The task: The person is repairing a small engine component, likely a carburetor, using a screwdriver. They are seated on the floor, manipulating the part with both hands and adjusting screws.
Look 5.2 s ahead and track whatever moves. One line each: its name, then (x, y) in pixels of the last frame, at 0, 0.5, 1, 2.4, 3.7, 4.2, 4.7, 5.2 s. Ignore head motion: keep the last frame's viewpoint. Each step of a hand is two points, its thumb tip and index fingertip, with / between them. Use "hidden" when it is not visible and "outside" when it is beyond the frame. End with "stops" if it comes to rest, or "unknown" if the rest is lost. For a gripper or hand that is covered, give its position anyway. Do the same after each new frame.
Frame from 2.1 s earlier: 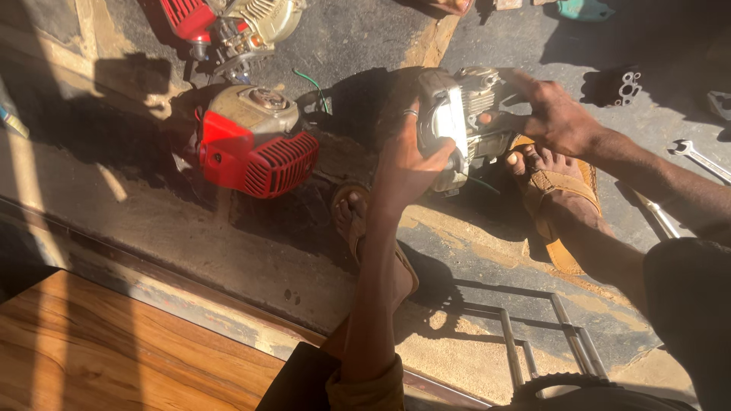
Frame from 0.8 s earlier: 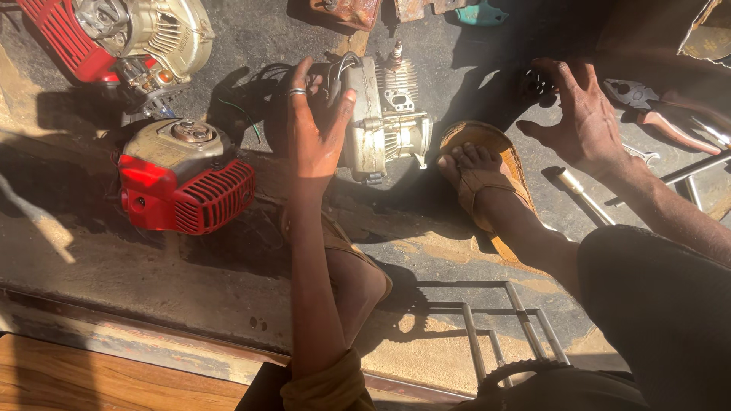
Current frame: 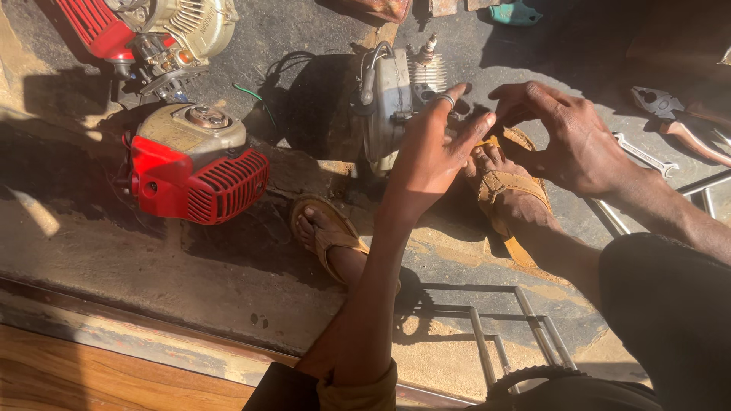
silver engine block with spark plug: (397, 105) (397, 105) (397, 105) (428, 122) (434, 124) (433, 121) (437, 121) (440, 125)
black carburetor spacer with gasket: (481, 115) (471, 102) (467, 102) (456, 96) stops
left hand: (484, 125)/(462, 90) (459, 118)/(457, 94) (454, 120)/(449, 91) (449, 74)/(436, 63) (458, 65)/(445, 62) (437, 66)/(434, 68) (440, 69)/(438, 70) (449, 86)/(450, 67)
right hand: (508, 146)/(496, 103) (491, 139)/(491, 88) (494, 107)/(486, 91) (478, 110)/(464, 99) (469, 104)/(464, 90) (475, 100)/(472, 87) stops

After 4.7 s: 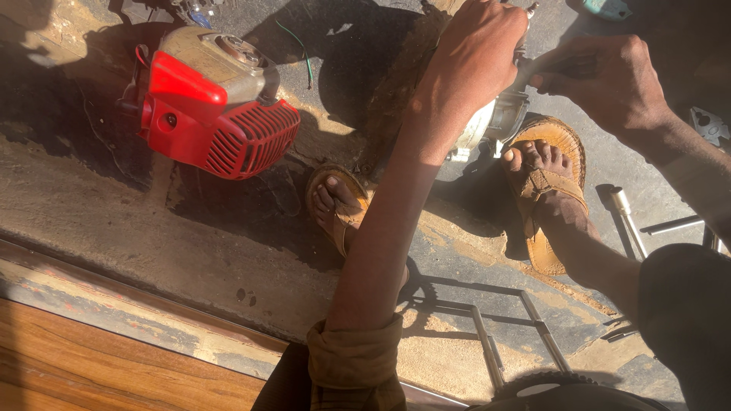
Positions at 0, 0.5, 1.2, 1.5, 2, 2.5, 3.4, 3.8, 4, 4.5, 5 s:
silver engine block with spark plug: (491, 100) (489, 106) (489, 97) (491, 95) (481, 104) (475, 96) (482, 96) stops
black carburetor spacer with gasket: (523, 75) (522, 77) (524, 88) (521, 84) (514, 82) (508, 81) (515, 77) (511, 80) (512, 77) stops
teal T-handle screwdriver: (607, 8) (607, 8) (607, 8) outside (680, 11) (619, 42) (640, 2) (624, 29) (631, 16) outside (639, 22)
left hand: (505, 43)/(506, 42) (508, 65)/(514, 43) (507, 90)/(513, 72) (500, 95)/(508, 74) (490, 97)/(497, 80) (488, 84)/(501, 56) (490, 79)/(503, 62) (489, 81)/(500, 71) (490, 79)/(501, 72) (494, 77)/(505, 70) (496, 78)/(505, 70)
right hand: (540, 86)/(538, 71) (538, 85)/(537, 73) (589, 40)/(589, 10) (603, 22)/outside (653, 32)/(651, 21) (604, 73)/(607, 41) (625, 34)/(618, 8) (611, 74)/(578, 40) (577, 51)/(571, 26) (617, 20)/outside (611, 28)/outside

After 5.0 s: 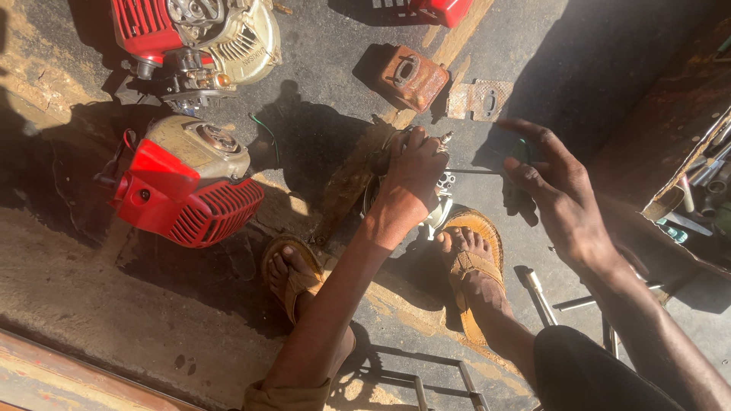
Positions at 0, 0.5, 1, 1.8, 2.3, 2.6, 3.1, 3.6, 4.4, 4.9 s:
teal T-handle screwdriver: (514, 171) (498, 178) (501, 183) (516, 167) (510, 165) (491, 178) (500, 183) (515, 177) (518, 168) (503, 158)
right hand: (503, 165)/(496, 132) (504, 181)/(486, 157) (511, 187)/(502, 162) (516, 166)/(520, 139) (517, 172)/(510, 143) (509, 188)/(499, 168) (502, 189)/(506, 167) (520, 170)/(501, 153) (507, 152)/(498, 145) (494, 172)/(498, 145)

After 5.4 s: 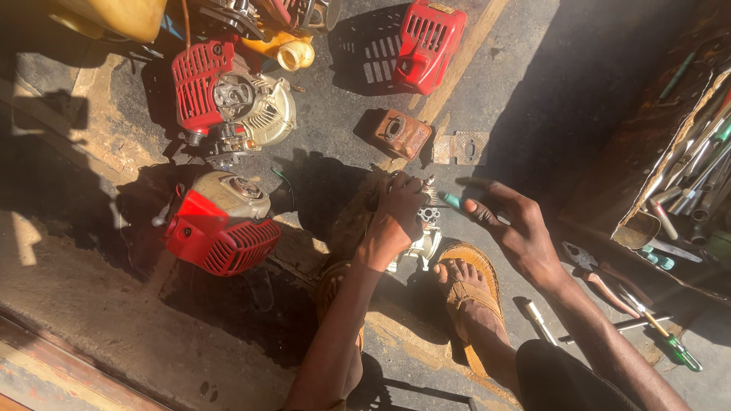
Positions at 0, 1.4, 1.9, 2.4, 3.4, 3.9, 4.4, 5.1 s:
teal T-handle screwdriver: (456, 202) (475, 210) (480, 216) (477, 192) (491, 213) (477, 215) (477, 229) (480, 231)
left hand: (421, 217)/(425, 205) (425, 214)/(423, 208) (428, 217)/(425, 206) (419, 213)/(424, 206) (428, 213)/(434, 207) (427, 214)/(431, 209) (421, 212)/(434, 204) (444, 217)/(446, 213)
right hand: (466, 213)/(463, 185) (478, 214)/(470, 194) (484, 209)/(473, 195) (477, 201)/(484, 214) (488, 224)/(496, 199) (482, 224)/(467, 199) (483, 229)/(488, 203) (506, 246)/(473, 214)

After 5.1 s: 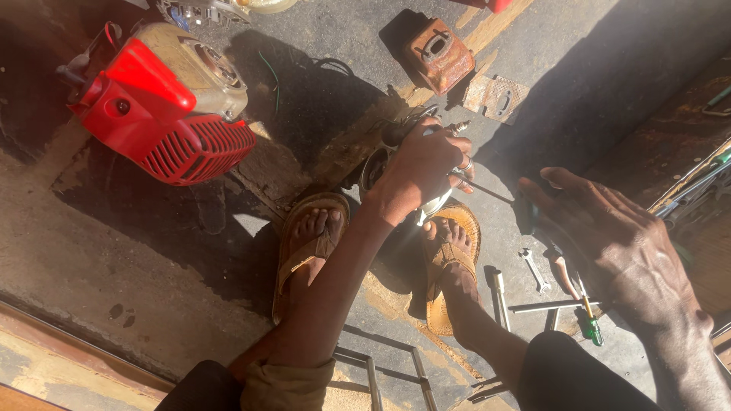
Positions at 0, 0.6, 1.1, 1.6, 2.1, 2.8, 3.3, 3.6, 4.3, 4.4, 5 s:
silver engine block with spark plug: (416, 169) (413, 168) (413, 167) (405, 161) (409, 157) (403, 138) (405, 125) (407, 116) (404, 117) (404, 123) (400, 122)
teal T-handle screwdriver: (532, 210) (539, 191) (528, 190) (518, 189) (532, 182) (519, 171) (520, 156) (494, 178) (502, 168) (508, 173) (496, 179)
left hand: (459, 177)/(462, 174) (461, 164)/(465, 168) (461, 160)/(462, 164) (456, 158)/(465, 165) (455, 154)/(456, 162) (460, 146)/(455, 143) (456, 148)/(452, 128) (458, 139)/(452, 120) (457, 129)/(451, 123) (459, 124)/(453, 122) (453, 154)/(451, 134)
right hand: (555, 234)/(535, 190) (539, 197)/(537, 179) (535, 212)/(542, 174) (529, 206)/(521, 169) (517, 178)/(519, 201) (441, 234)/(426, 251) (419, 250)/(405, 272) (461, 195)/(479, 194) (495, 174)/(514, 158) (501, 156)/(522, 173) (493, 193)/(498, 166)

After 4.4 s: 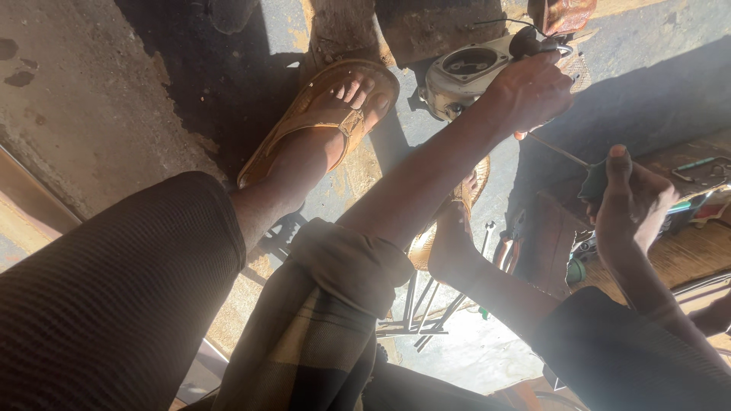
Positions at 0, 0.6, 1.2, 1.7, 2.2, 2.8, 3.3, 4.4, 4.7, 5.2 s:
silver engine block with spark plug: (495, 75) (497, 71) (490, 74) (483, 75) (485, 80) (484, 83) (484, 82) (488, 107) (478, 110) (503, 110)
teal T-handle screwdriver: (595, 177) (604, 175) (600, 181) (597, 168) (594, 183) (589, 186) (557, 164) (577, 181) (563, 196) (545, 185)
left hand: (543, 111)/(540, 105) (521, 134)/(534, 115) (508, 138)/(521, 122) (513, 129)/(524, 117) (507, 137)/(521, 122) (518, 127)/(526, 121) (512, 136)/(537, 115) (520, 143)/(528, 147) (522, 137)/(526, 145) (525, 152)/(528, 150)
right hand: (610, 158)/(601, 183) (589, 185)/(617, 164) (610, 193)/(612, 154) (606, 165)/(600, 172) (444, 209)/(433, 217) (435, 210)/(425, 211) (440, 213)/(429, 207) (569, 183)/(566, 167) (591, 178)/(581, 156) (545, 202)/(550, 195)

